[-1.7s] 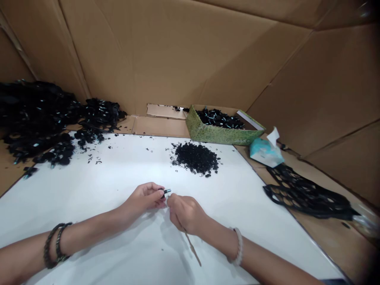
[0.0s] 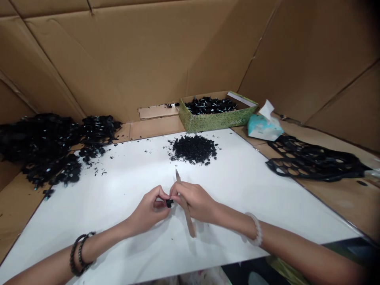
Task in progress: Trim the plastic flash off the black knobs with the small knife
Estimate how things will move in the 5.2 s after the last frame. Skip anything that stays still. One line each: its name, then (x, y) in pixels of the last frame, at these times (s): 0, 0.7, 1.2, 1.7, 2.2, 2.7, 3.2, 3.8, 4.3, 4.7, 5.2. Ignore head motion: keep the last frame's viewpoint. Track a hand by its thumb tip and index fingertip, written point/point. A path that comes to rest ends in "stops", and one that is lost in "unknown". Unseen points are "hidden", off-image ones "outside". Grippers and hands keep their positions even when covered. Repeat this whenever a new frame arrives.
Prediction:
black knob with metal bolt: (169, 203) (170, 195) (169, 192) (168, 191) (165, 190) (165, 189) (166, 189) (166, 189) (166, 190) (164, 192) (164, 193)
small knife with tape-wrapped handle: (185, 205) hidden hidden (212, 165) (242, 142) (228, 154) (187, 194) (180, 196) (179, 198) (180, 202) (184, 202)
left hand: (171, 208)/(166, 203) (170, 199)/(163, 195) (170, 195)/(162, 193) (168, 193)/(161, 191) (166, 192)/(160, 192) (165, 190)/(159, 191) (165, 190)/(163, 189) (166, 190)/(163, 189) (167, 191)/(162, 190) (168, 196)/(169, 187) (167, 197)/(163, 195)
right hand: (174, 196)/(175, 200) (176, 183)/(179, 190) (181, 175)/(183, 181) (194, 161)/(200, 165) (230, 140)/(242, 136) (209, 147)/(210, 151) (175, 186)/(177, 187) (166, 191)/(163, 186) (168, 194)/(175, 195) (168, 198)/(183, 204) (171, 196)/(187, 205)

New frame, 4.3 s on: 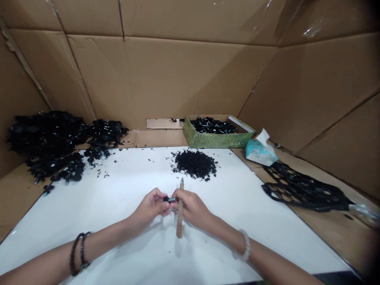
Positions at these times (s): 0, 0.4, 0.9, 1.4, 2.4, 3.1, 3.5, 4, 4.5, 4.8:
black knob with metal bolt: (168, 199) (167, 201) (165, 203) (164, 200) (167, 202) (175, 197) (175, 198) (174, 204) (173, 207) (169, 203)
small knife with tape-wrapped handle: (180, 209) (181, 213) (187, 213) (212, 185) (183, 213) (197, 208) (192, 202) (189, 203) (189, 205) (196, 209)
left hand: (171, 201)/(164, 199) (171, 205)/(171, 197) (168, 207)/(165, 205) (166, 205)/(166, 199) (169, 208)/(168, 198) (169, 203)/(170, 190) (170, 207)/(171, 193) (173, 213)/(172, 199) (174, 211)/(170, 205) (170, 203)/(164, 205)
right hand: (170, 204)/(177, 206) (171, 207)/(185, 215) (174, 206)/(188, 217) (201, 172)/(201, 179) (170, 207)/(175, 206) (181, 193)/(187, 209) (180, 193)/(186, 212) (177, 194)/(187, 216) (174, 194)/(183, 219) (182, 197)/(179, 196)

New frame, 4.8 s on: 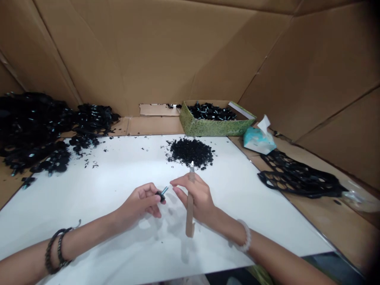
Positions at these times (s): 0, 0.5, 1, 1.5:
black knob with metal bolt: (161, 195) (162, 200) (163, 202) (165, 203)
small knife with tape-wrapped handle: (191, 200) (185, 203) (186, 207) (190, 201)
left hand: (162, 195)/(156, 197) (163, 199)/(157, 202) (165, 207)/(159, 202) (167, 208)/(160, 203)
right hand: (176, 188)/(172, 187) (168, 199)/(164, 195) (170, 202)/(169, 204) (174, 198)/(174, 201)

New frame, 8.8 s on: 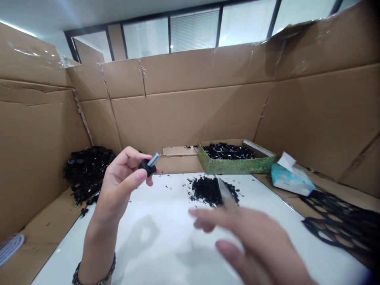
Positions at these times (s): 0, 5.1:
black knob with metal bolt: (148, 166) (191, 192)
left hand: (148, 167)/(148, 160) (186, 190)/(179, 194)

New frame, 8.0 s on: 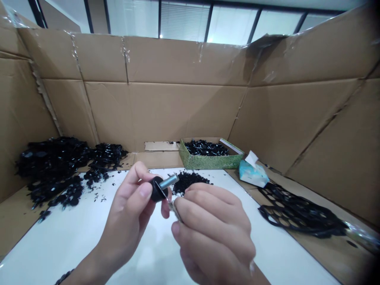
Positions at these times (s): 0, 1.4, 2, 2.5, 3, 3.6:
black knob with metal bolt: (160, 188) (162, 194) (163, 192) (167, 190) (167, 190) (163, 186)
small knife with tape-wrapped handle: (176, 210) hidden (221, 208) (211, 210) (199, 212) (205, 203)
left hand: (153, 180)/(150, 192) (154, 196)/(154, 193) (161, 196)/(159, 191) (164, 199)/(164, 186) (160, 199)/(160, 189) (155, 189)/(156, 185)

